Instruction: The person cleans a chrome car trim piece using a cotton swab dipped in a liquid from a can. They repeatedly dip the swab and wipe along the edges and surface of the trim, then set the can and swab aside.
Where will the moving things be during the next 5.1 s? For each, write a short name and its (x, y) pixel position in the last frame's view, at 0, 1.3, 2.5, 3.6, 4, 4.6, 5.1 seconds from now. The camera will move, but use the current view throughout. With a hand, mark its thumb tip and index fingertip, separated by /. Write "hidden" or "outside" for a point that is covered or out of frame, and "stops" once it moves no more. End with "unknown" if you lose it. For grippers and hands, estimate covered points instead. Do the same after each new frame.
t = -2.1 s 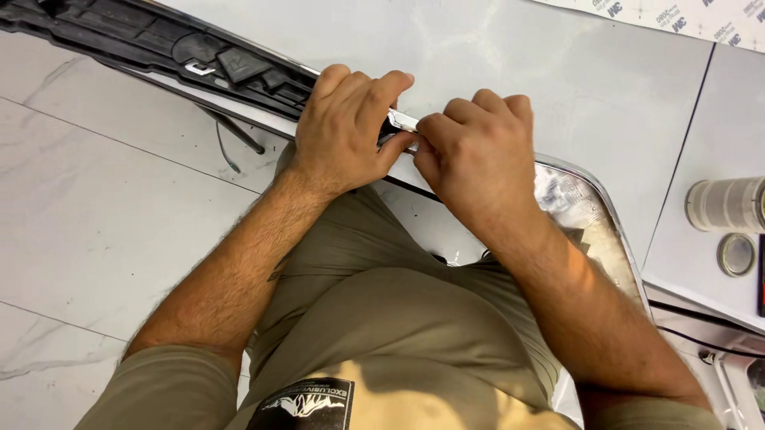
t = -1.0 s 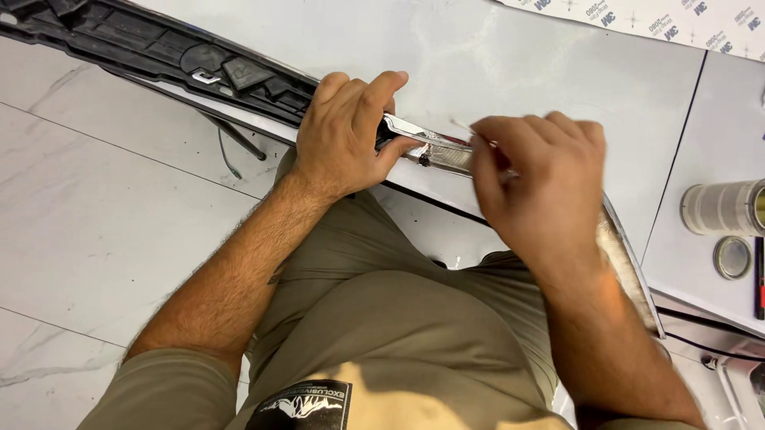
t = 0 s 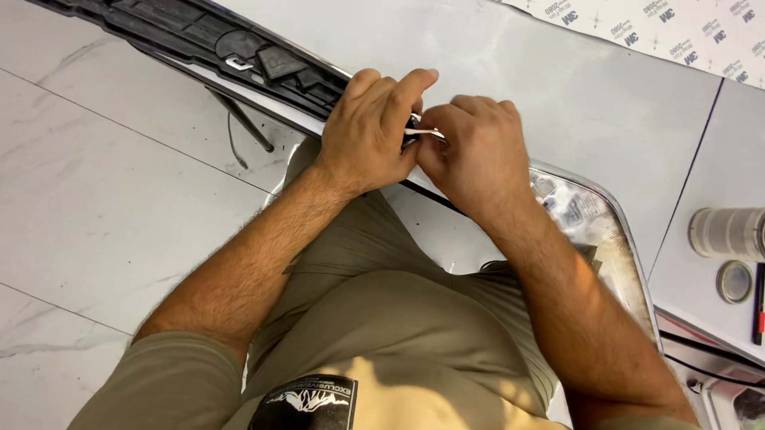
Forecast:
chrome and black car trim piece: (436, 148) (432, 145) (453, 148) (476, 149) (477, 147) (448, 142) (455, 147)
white cotton swab: (426, 133) (420, 130) (611, 260) (746, 369) (750, 361) (704, 333) (604, 316)
left hand: (419, 126)/(428, 77) (410, 115)/(420, 56) (453, 137)/(422, 71) (430, 126)/(407, 64) (429, 124)/(406, 62) (436, 126)/(413, 63) (455, 136)/(421, 69)
right hand: (438, 137)/(421, 126) (434, 129)/(437, 125) (566, 259)/(564, 256) (710, 344)/(667, 325) (686, 343)/(699, 349) (663, 321)/(635, 303) (558, 296)/(555, 288)

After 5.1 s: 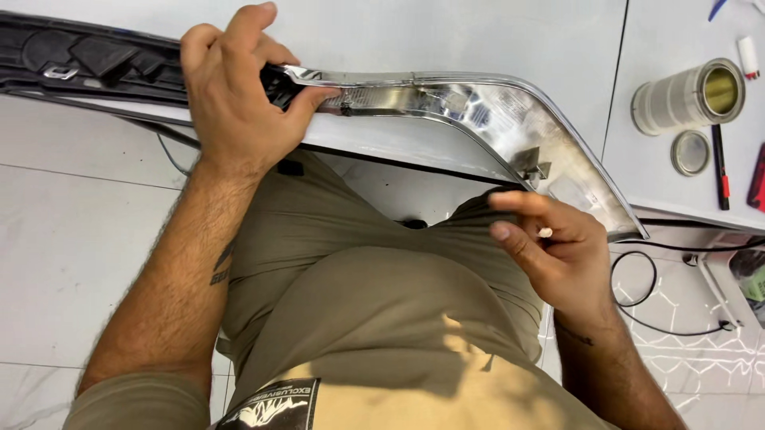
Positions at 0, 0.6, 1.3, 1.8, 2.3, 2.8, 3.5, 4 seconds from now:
chrome and black car trim piece: (347, 98) (346, 97) (343, 101) (324, 97) (330, 98) (324, 97) (332, 99) (329, 100)
white cotton swab: (545, 233) (551, 242) (394, 175) (338, 91) (328, 50) (328, 38) (318, 30) (318, 79)
left hand: (347, 86)/(266, 17) (346, 81)/(270, 10) (352, 87)/(280, 20) (341, 75)/(267, 18) (349, 73)/(273, 12) (345, 80)/(270, 10) (353, 81)/(263, 7) (326, 66)/outside
right hand: (497, 226)/(494, 218) (483, 251)/(475, 236) (362, 180)/(365, 138) (344, 89)/(351, 95) (327, 51)/(334, 64) (323, 32)/(330, 44) (310, 42)/(313, 49) (322, 86)/(289, 81)

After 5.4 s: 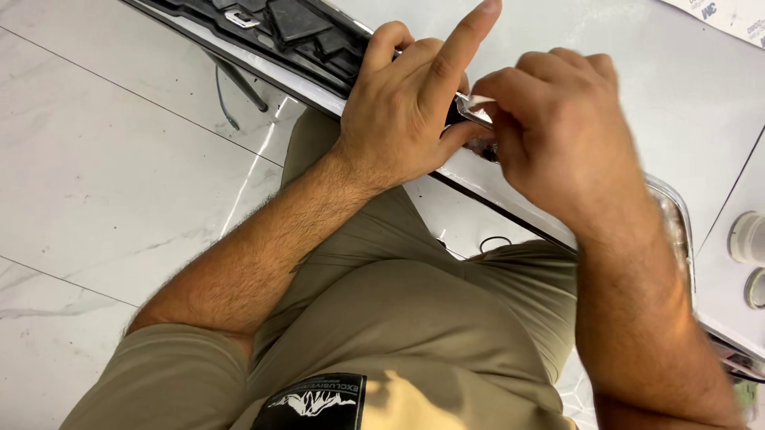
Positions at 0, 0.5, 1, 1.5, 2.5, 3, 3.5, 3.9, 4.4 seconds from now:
chrome and black car trim piece: (493, 141) (487, 141) (491, 140) (496, 143) (507, 133) (505, 136) (515, 139) (508, 127) (512, 126)
white cotton swab: (485, 102) (465, 109) (565, 78) (562, 263) (512, 273) (513, 272) (521, 273) (528, 267) (525, 229)
left hand: (513, 133)/(484, 18) (496, 109)/(478, 14) (496, 137)/(479, 14) (497, 131)/(483, 44) (497, 120)/(460, 104) (499, 122)/(451, 110) (468, 109)/(476, 89) (460, 96)/(469, 91) (461, 87)/(470, 97)
right hand: (512, 112)/(483, 101) (489, 128)/(468, 109) (543, 99)/(546, 75) (500, 241)/(557, 267) (488, 269)/(503, 262) (490, 266)/(500, 261) (496, 267)/(506, 262) (505, 262)/(517, 257) (507, 227)/(518, 222)

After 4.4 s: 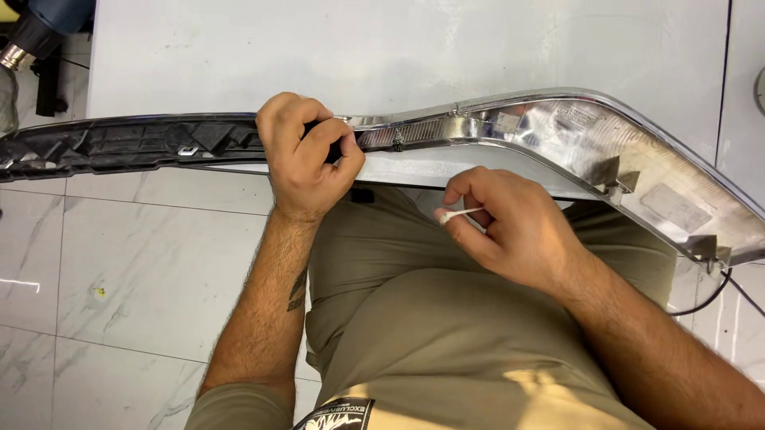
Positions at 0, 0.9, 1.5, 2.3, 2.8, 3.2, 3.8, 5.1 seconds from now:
white cotton swab: (463, 213) (458, 188) (465, 178) stops
left hand: (340, 129)/(344, 134) (328, 135)/(315, 133) (337, 124)/(320, 122) (345, 117)/(307, 99) (343, 121)/(306, 93) (329, 115)/(330, 113) (358, 132)/(341, 136) (287, 127)/(272, 118)
right hand: (444, 217)/(453, 209) (440, 195)/(447, 185) (450, 182)/(448, 174) (451, 186)/(448, 176) (451, 185)/(447, 177) (451, 185)/(447, 176) (450, 186)/(446, 178) (451, 182)/(449, 171)

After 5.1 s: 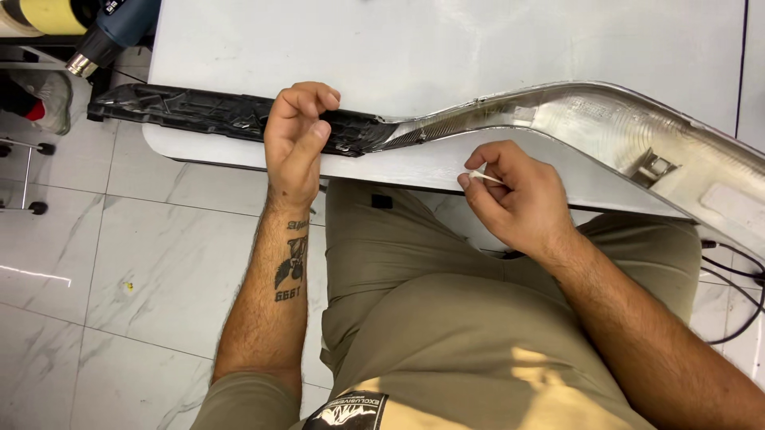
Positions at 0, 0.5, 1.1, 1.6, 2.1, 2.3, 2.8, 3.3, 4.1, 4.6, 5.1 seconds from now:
white cotton swab: (486, 177) (488, 176) (488, 177) (489, 178) (486, 175) (489, 166) (504, 169) outside outside outside outside
left hand: (325, 122)/(311, 115) (321, 128)/(312, 121) (318, 133)/(306, 128) (315, 136)/(303, 128) (322, 125)/(308, 127) (329, 116)/(311, 129) (364, 186)/(342, 198) (409, 241)/(409, 242) (415, 244)/(412, 233) (422, 247)/(419, 237) (424, 247)/(421, 238)
right hand: (472, 181)/(471, 169) (473, 178)/(475, 167) (473, 178)/(474, 168) (474, 178)/(473, 166) (474, 179)/(473, 166) (477, 173)/(477, 159) (509, 178)/(505, 169) outside outside outside outside

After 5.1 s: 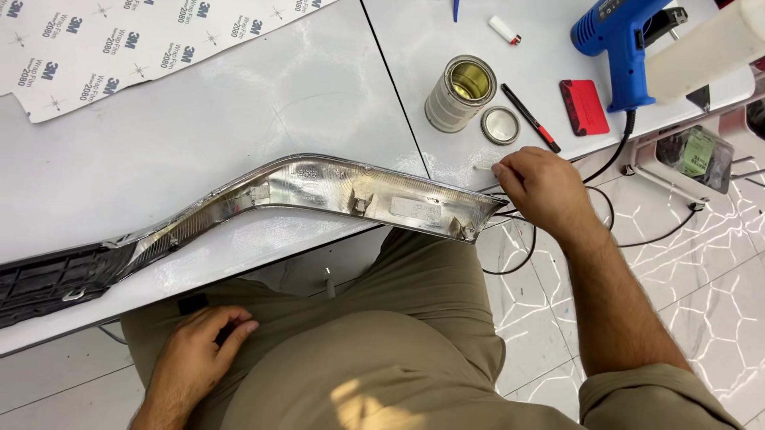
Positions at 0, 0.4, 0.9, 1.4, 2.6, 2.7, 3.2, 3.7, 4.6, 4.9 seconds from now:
white cotton swab: (490, 167) (535, 136) (550, 97) (550, 97) hidden hidden hidden hidden hidden hidden
round metal can lid: (500, 125) (500, 125) (500, 125) (500, 125) (500, 125) (500, 125) (501, 122) (533, 86) (471, 59) (471, 59)
left hand: (254, 327)/(249, 319) (246, 329)/(240, 324) (183, 336)/(178, 316) (195, 367)/(163, 359) (212, 356)/(176, 333) (215, 354)/(179, 331) stops
right hand: (496, 168)/(503, 174) (528, 142)/(531, 151) (570, 129)/(565, 136) (443, 237)/(454, 232) (503, 107)/(555, 6) (511, 130)/(543, 54) (493, 143)/(506, 84) (523, 123)/(523, 72) (475, 85)/(486, 34) (432, 118)/(444, 9)

